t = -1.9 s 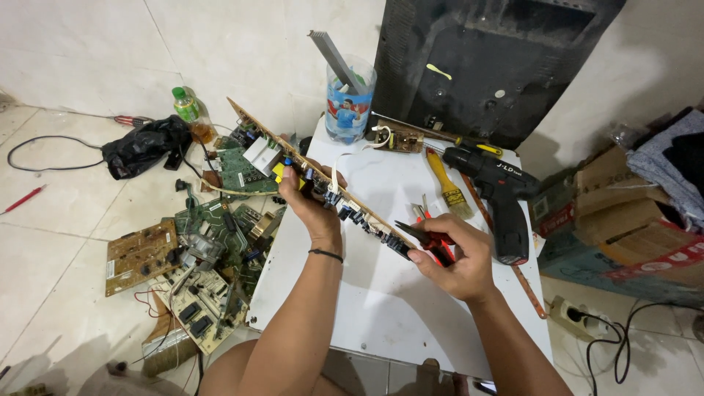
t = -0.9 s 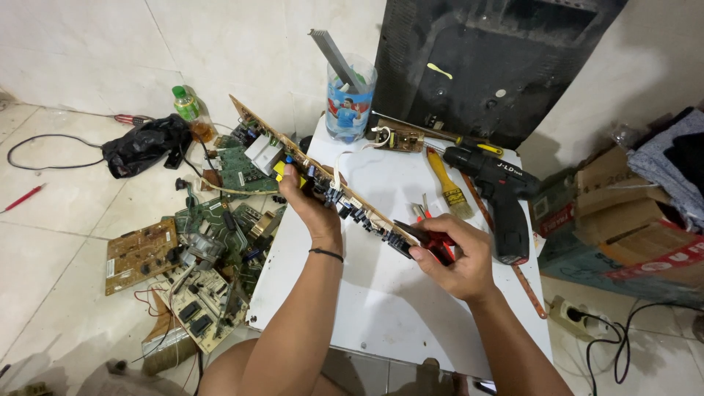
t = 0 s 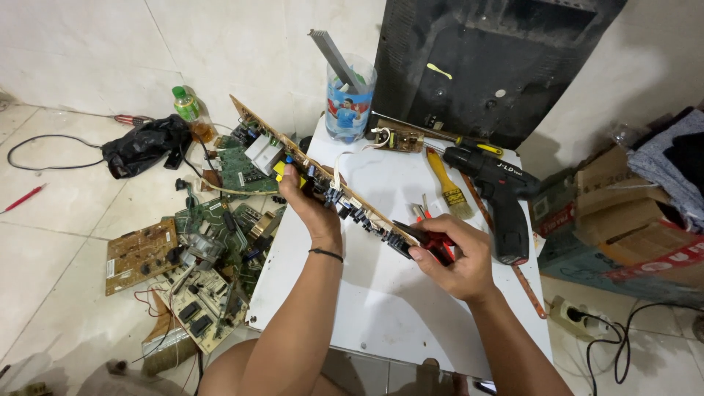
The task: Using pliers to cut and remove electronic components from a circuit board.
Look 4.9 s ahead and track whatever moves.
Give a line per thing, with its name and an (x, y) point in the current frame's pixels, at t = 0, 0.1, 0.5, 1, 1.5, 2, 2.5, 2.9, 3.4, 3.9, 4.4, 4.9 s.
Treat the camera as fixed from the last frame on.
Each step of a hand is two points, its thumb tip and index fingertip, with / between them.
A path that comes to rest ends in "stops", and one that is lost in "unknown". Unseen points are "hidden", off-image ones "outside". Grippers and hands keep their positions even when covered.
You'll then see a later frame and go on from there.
brown circuit board with yellow transformer: (323, 184) (323, 184) (324, 183) (325, 184) (324, 183) (327, 180) (336, 171) (347, 169) stops
red-handled pliers: (427, 238) (427, 238) (427, 237) (427, 238) (427, 238) (431, 236) (457, 210) (445, 212) (437, 211) stops
left hand: (282, 164)/(302, 167) (282, 165)/(303, 169) (284, 164)/(300, 169) (283, 160)/(298, 172) (283, 163)/(298, 173) (290, 167)/(296, 172) (313, 160)/(303, 164) (333, 154)/(312, 155) (335, 149)/(311, 151) (340, 150)/(304, 144) (343, 148)/(305, 142) (347, 147)/(302, 140)
right hand: (410, 247)/(415, 230) (410, 247)/(415, 230) (410, 247)/(416, 230) (411, 245)/(416, 229) (410, 246)/(415, 230) (415, 244)/(421, 225) (452, 215)/(444, 209) (432, 220)/(437, 206) (420, 220)/(425, 206) (421, 218)/(425, 204) stops

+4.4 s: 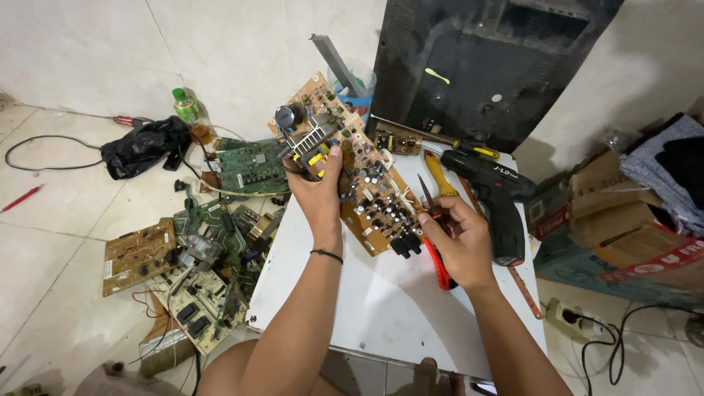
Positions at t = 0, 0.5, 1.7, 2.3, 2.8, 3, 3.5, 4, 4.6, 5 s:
brown circuit board with yellow transformer: (349, 168) (350, 168) (355, 167) (367, 176) stops
left hand: (344, 151)/(306, 145) (348, 149)/(304, 143) (345, 147)/(297, 140) (363, 156)/(327, 134) (362, 154)/(321, 131) (362, 155)/(324, 128) (365, 153)/(314, 135) stops

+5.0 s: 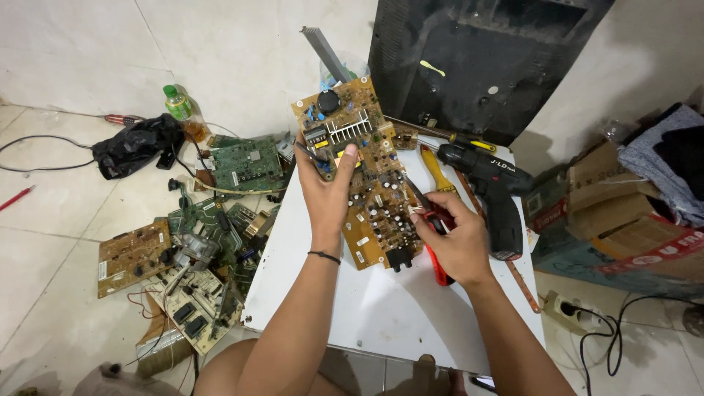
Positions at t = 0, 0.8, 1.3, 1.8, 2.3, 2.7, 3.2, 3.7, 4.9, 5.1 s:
brown circuit board with yellow transformer: (360, 172) (361, 172) (358, 173) (373, 196) (388, 215) (389, 220) (410, 207) (448, 167) (394, 166) (395, 170)
red-handled pliers: (430, 211) (427, 214) (428, 213) (444, 200) (437, 205) (441, 206) (467, 227) (476, 229) (447, 214) (460, 201)
left hand: (356, 149)/(304, 131) (359, 148)/(306, 131) (353, 144)/(300, 135) (359, 153)/(336, 142) (376, 163)/(364, 152) (366, 157)/(365, 152) (378, 168)/(382, 141) (436, 256)/(434, 202) (334, 154)/(326, 161) (337, 155)/(329, 161)
right hand: (415, 223)/(422, 202) (416, 228)/(417, 207) (415, 224)/(417, 206) (425, 210)/(428, 193) (419, 210)/(418, 215) (424, 212)/(425, 217) (454, 189)/(452, 201) (487, 187)/(484, 186) (462, 193)/(437, 187) (454, 207)/(444, 193)

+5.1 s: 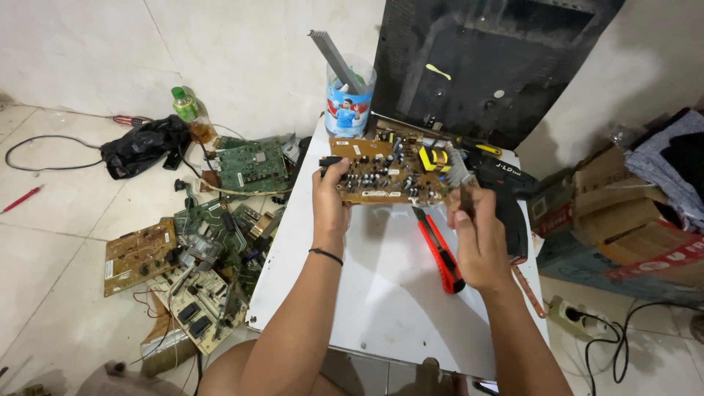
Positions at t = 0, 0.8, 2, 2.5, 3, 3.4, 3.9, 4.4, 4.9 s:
red-handled pliers: (464, 204) (432, 213) (426, 214) (417, 214) (418, 215) (419, 214) (424, 218) (425, 220) (428, 225)
left hand: (343, 157)/(334, 162) (352, 153)/(342, 159) (355, 154)/(344, 159) (361, 153)/(351, 159) (377, 158)/(357, 161) (388, 160)/(370, 165) (389, 161)/(378, 174) (387, 164)/(373, 176) (378, 160)/(368, 171)
right hand: (458, 209)/(449, 196) (413, 220)/(410, 199) (407, 215)/(407, 201) (402, 212)/(408, 199) (409, 210)/(417, 205) (411, 211)/(411, 200) (410, 216)/(416, 207) (409, 217)/(417, 208) (415, 218)/(423, 212)

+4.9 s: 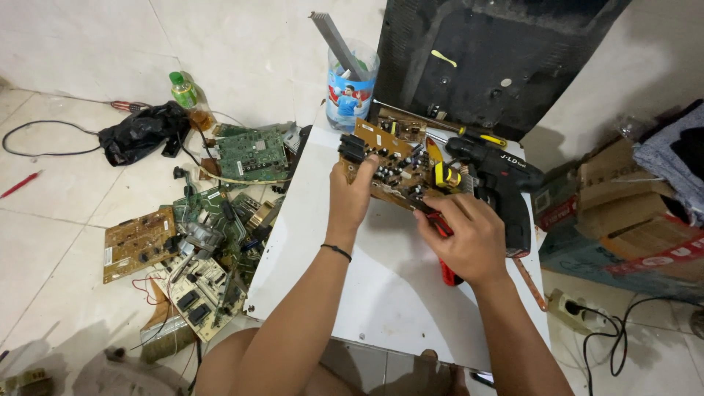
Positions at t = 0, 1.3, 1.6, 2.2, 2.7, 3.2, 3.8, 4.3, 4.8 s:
left hand: (383, 149)/(371, 160) (377, 153)/(368, 158) (381, 154)/(367, 156) (377, 156)/(367, 160) (370, 160)/(369, 163) (373, 158)/(365, 159) (380, 156)/(361, 158) stops

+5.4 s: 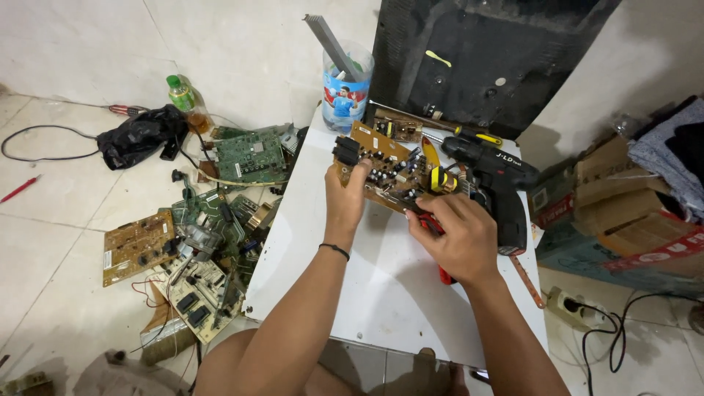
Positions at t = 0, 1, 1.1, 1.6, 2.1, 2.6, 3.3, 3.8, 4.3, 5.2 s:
red-handled pliers: (425, 216) (424, 215) (424, 214) (423, 218) (421, 218) (416, 220) (409, 217) (404, 219) (399, 221) (395, 219)
left hand: (372, 159)/(364, 162) (374, 158)/(363, 163) (378, 158)/(361, 162) (370, 159)/(365, 167) (374, 158)/(356, 159) (370, 154)/(353, 157) (363, 153)/(346, 156) (364, 149)/(347, 152) (360, 150)/(346, 155) (353, 151)/(344, 157)
right hand: (411, 212)/(422, 207) (416, 210)/(421, 205) (417, 208)/(421, 204) (409, 213)/(418, 207) (403, 216)/(411, 210) (401, 217)/(411, 209) (396, 220)/(410, 217) (391, 224)/(402, 216) (391, 219)/(401, 225) (393, 215)/(407, 227)

